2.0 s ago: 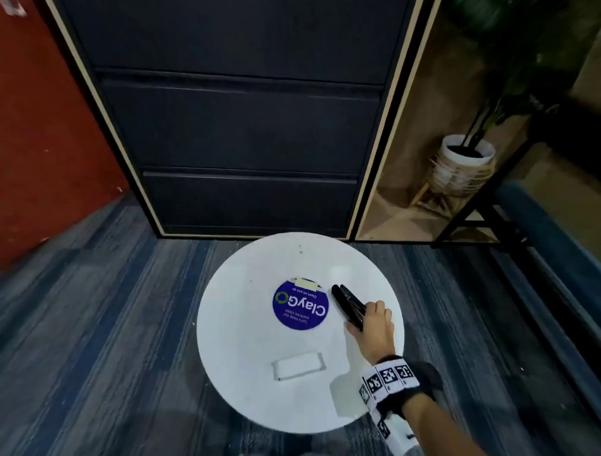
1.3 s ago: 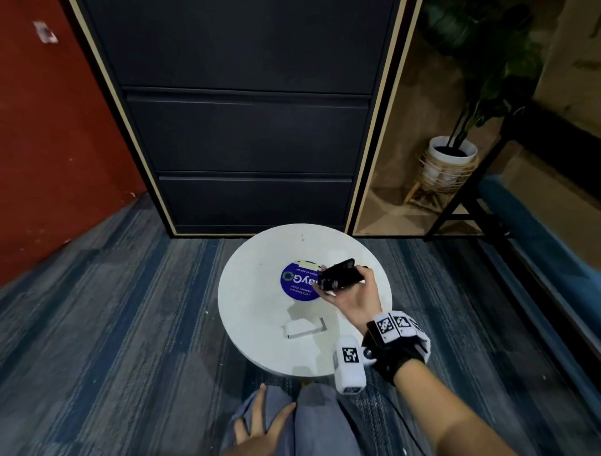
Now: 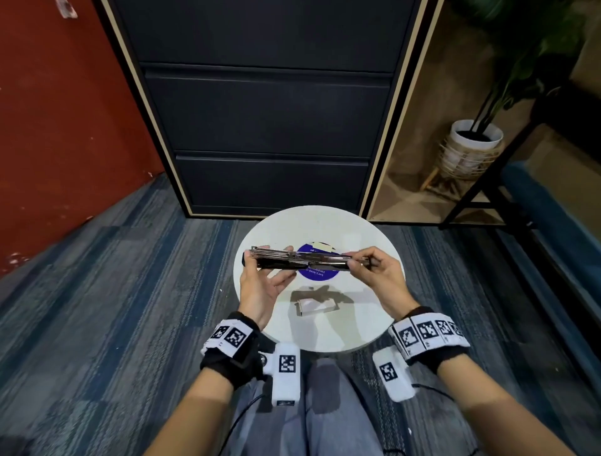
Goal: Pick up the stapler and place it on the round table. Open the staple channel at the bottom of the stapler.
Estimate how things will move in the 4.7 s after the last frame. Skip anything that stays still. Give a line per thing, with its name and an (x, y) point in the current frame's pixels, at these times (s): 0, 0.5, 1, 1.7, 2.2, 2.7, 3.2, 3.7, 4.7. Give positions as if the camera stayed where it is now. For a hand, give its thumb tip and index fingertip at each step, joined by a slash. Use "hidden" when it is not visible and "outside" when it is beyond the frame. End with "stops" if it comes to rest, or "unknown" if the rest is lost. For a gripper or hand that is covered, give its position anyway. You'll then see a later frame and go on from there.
black stapler: (308, 260) (324, 273) (329, 261) stops
small white staple box: (316, 306) (316, 306) (316, 306) (313, 284) (315, 296) (317, 296) (318, 291) (317, 286) (298, 283)
left hand: (251, 250)/(276, 248) (275, 264)/(299, 262) (310, 299)/(304, 288) (312, 293)/(308, 283) (313, 313)/(306, 288) (318, 310)/(300, 291) (320, 305)/(299, 287) (309, 291)/(306, 290) (299, 290)/(304, 273)
right hand: (348, 263)/(355, 261) (315, 279)/(313, 268) (323, 266)/(322, 258) (320, 283)/(318, 276) (334, 295)/(324, 279) (335, 293)/(324, 279) (335, 288)/(326, 275) (335, 291)/(329, 279) (310, 282)/(302, 275)

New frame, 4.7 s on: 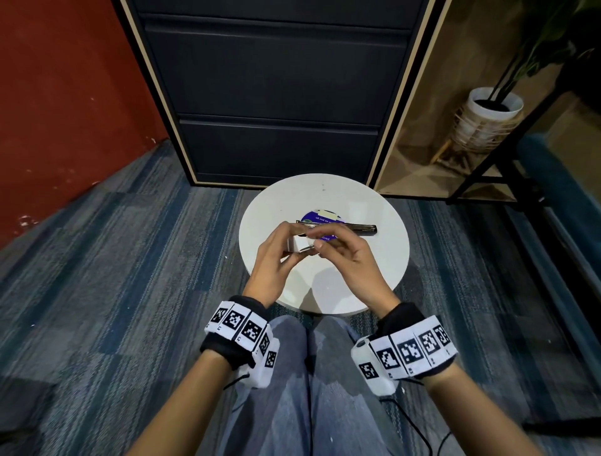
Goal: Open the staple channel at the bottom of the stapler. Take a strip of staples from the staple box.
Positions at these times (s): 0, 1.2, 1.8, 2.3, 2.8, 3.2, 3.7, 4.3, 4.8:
small white staple box: (303, 243) (306, 236) (307, 234) (285, 187) (292, 196) (311, 220) (282, 229) (298, 226) (297, 224)
left hand: (304, 251)/(310, 234) (303, 247)/(305, 232) (303, 246)/(315, 213) (294, 213)/(312, 210) (295, 216)/(313, 202) (313, 233)/(318, 217) (303, 228)/(305, 234) (325, 222)/(329, 222) (324, 219)/(325, 216)
right hand: (315, 243)/(308, 235) (299, 245)/(319, 230) (299, 242)/(313, 230) (313, 227)/(318, 215) (320, 219)/(323, 205) (327, 219)/(328, 210) (344, 220)/(350, 210) (327, 229)/(330, 207) (319, 241)/(325, 205)

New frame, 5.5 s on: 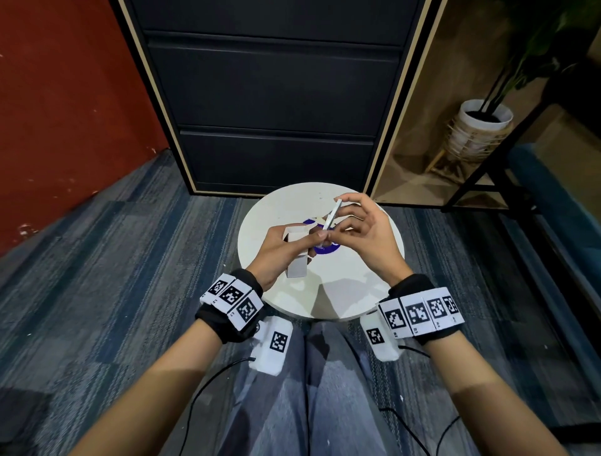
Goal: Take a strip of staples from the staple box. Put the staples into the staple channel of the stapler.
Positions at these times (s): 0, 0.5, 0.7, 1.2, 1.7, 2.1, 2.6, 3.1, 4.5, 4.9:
small white staple box: (298, 235) (296, 238) (302, 239) (298, 199) (298, 197) (304, 193) (305, 213) (305, 223) (317, 224) (316, 224)
silver staple strip: hidden (321, 227) (324, 230) (322, 188) (323, 192) (323, 196) (324, 200) (324, 211) (344, 230) (343, 226)
silver staple strip: (332, 214) (353, 202) (332, 211) (315, 200) hidden hidden hidden hidden hidden hidden
left hand: (325, 233)/(327, 235) (319, 238)/(321, 234) (323, 238)/(322, 232) (315, 202)/(311, 188) (320, 198)/(314, 192) (321, 196)/(315, 190) (327, 214)/(321, 214) (327, 229)/(322, 228) (322, 225)/(319, 213) (322, 230)/(321, 218)
right hand: (327, 235)/(336, 203) (359, 206)/(364, 203) (344, 206)/(346, 201) (328, 206)/(327, 199) (310, 198)/(305, 198) (314, 196)/(326, 182) (328, 202)/(331, 188) (325, 217)/(323, 214) (326, 221)/(325, 215) (326, 219)/(324, 220)

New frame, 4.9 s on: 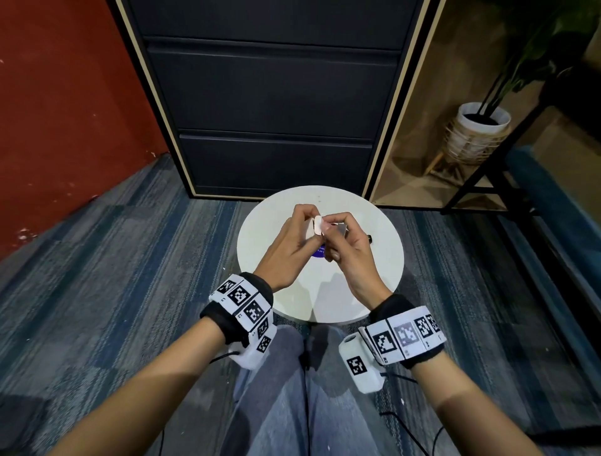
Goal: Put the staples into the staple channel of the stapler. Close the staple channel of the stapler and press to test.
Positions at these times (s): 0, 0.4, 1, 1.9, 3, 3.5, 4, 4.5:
small white staple box: (316, 228) (316, 230) (313, 232) (317, 232) hidden hidden (309, 290) (309, 290)
silver staple strip: (342, 230) (342, 226) (338, 225) (339, 232) hidden (321, 250) (306, 233) (302, 234)
left hand: (321, 234)/(320, 222) (321, 240)/(318, 222) (322, 242)/(316, 225) (321, 244)/(319, 227) (332, 254)/(330, 261) (318, 246)/(318, 255) (289, 266)/(276, 248) (288, 268)/(276, 248)
right hand: (325, 223)/(323, 225) (327, 225)/(325, 223) (324, 226)/(327, 230) (326, 236)/(334, 240) (349, 255)/(342, 262) (324, 252)/(318, 248) (310, 235)/(307, 233) (308, 237)/(306, 233)

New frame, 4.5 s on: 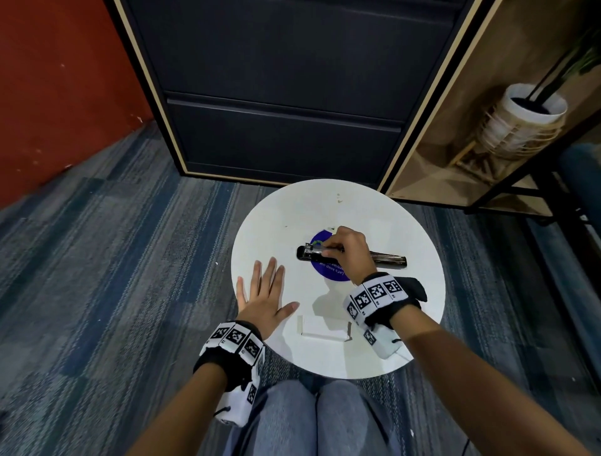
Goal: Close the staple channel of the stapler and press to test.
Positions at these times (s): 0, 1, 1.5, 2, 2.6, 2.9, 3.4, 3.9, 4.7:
black stapler: (351, 258) (351, 256) (352, 258) (352, 258) (352, 258) (352, 258) (352, 258) (353, 258) (318, 258)
silver staple strip: (317, 248) (320, 249) (323, 250) (330, 241) (322, 248) (320, 250) (322, 252) (321, 256) hidden
left hand: (299, 301)/(281, 264) (306, 252)/(310, 236) (320, 252)/(318, 250) (319, 234)/(317, 235) (315, 251)/(316, 248) (314, 251)/(315, 247) (312, 254)/(315, 248) (301, 264)/(301, 254) (300, 278)/(294, 255)
right hand: (324, 253)/(322, 247) (325, 255)/(323, 248) (332, 256)/(332, 252) (327, 251)/(330, 241) (326, 255)/(328, 250) (325, 256)/(327, 250) (326, 256)/(327, 249) (391, 270)/(388, 255) (326, 258)/(317, 253)

